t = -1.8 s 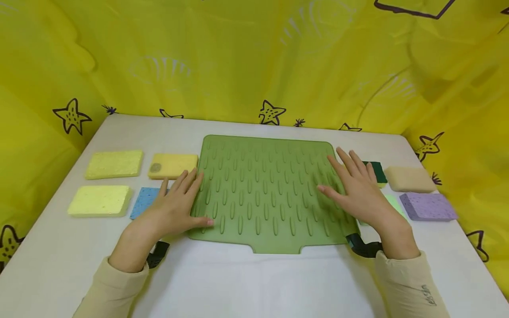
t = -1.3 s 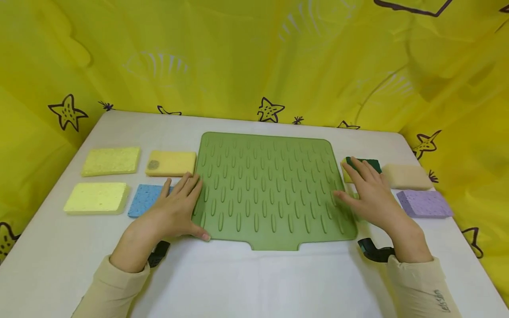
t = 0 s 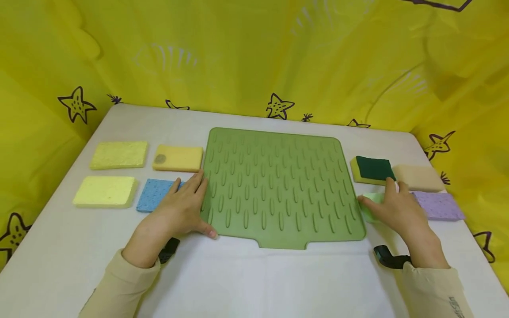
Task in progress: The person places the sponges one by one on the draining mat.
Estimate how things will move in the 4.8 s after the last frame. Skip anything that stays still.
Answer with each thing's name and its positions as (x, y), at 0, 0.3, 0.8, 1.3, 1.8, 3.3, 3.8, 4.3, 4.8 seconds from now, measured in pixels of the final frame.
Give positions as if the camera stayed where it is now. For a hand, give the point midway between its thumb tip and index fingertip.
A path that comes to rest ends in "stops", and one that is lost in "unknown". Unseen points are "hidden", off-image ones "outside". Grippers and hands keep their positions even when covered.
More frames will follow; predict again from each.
mint green sponge: (377, 206) (378, 206) (377, 205) (368, 198) (349, 193) (284, 193) (264, 195) (241, 199) (231, 203)
right hand: (379, 187) (381, 193) (381, 192) (368, 184) (349, 179) (284, 189) (262, 192) (239, 197) (228, 203)

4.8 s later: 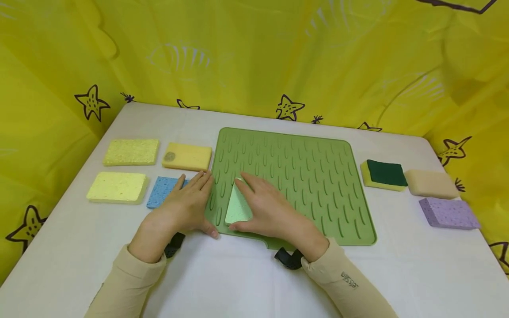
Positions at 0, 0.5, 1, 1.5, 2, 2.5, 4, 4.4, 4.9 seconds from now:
mint green sponge: (239, 203) (229, 201) stops
right hand: (237, 203) (227, 204) (220, 203) (220, 201) (264, 181) (297, 176) (352, 169) (366, 166) (381, 165)

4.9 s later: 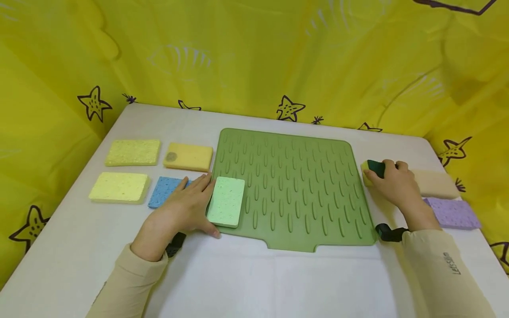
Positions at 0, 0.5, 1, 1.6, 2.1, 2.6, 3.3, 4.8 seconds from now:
yellow sponge with dark green scouring pad: (384, 173) (384, 173) (383, 172) (368, 169) (342, 171) (325, 176) (303, 186) (267, 205)
right hand: (382, 165) (382, 166) (382, 164) (366, 161) (342, 165) (324, 173) (302, 185) (263, 209)

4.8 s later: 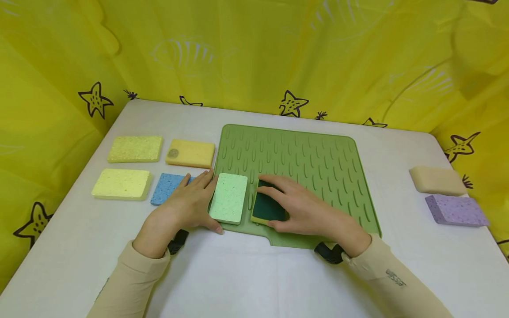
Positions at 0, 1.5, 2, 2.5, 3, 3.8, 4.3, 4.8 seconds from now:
right hand: (266, 207) (302, 181) (335, 175) (362, 176) (393, 179) (433, 191) (448, 201) (456, 202)

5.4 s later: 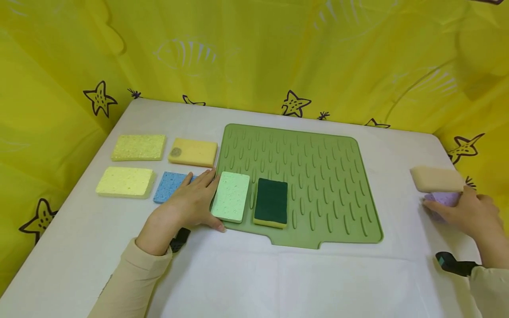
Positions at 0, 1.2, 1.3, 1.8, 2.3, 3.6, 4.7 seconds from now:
purple sponge: (452, 204) (415, 190) (408, 188) (376, 186) (350, 191) (315, 207) (315, 208)
right hand: (455, 199) (411, 183) (405, 182) (374, 184) (346, 193) (310, 211) (330, 187)

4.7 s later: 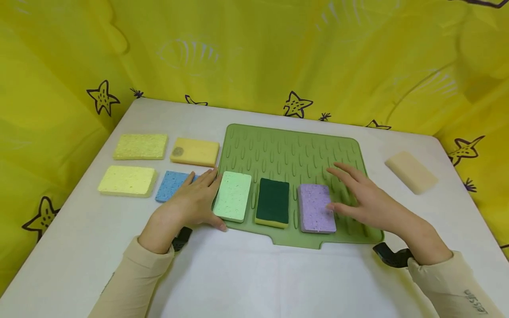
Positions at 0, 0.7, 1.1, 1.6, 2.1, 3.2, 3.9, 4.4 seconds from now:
right hand: (331, 187) (383, 162) (404, 157) (420, 159) (416, 160) (408, 164) stops

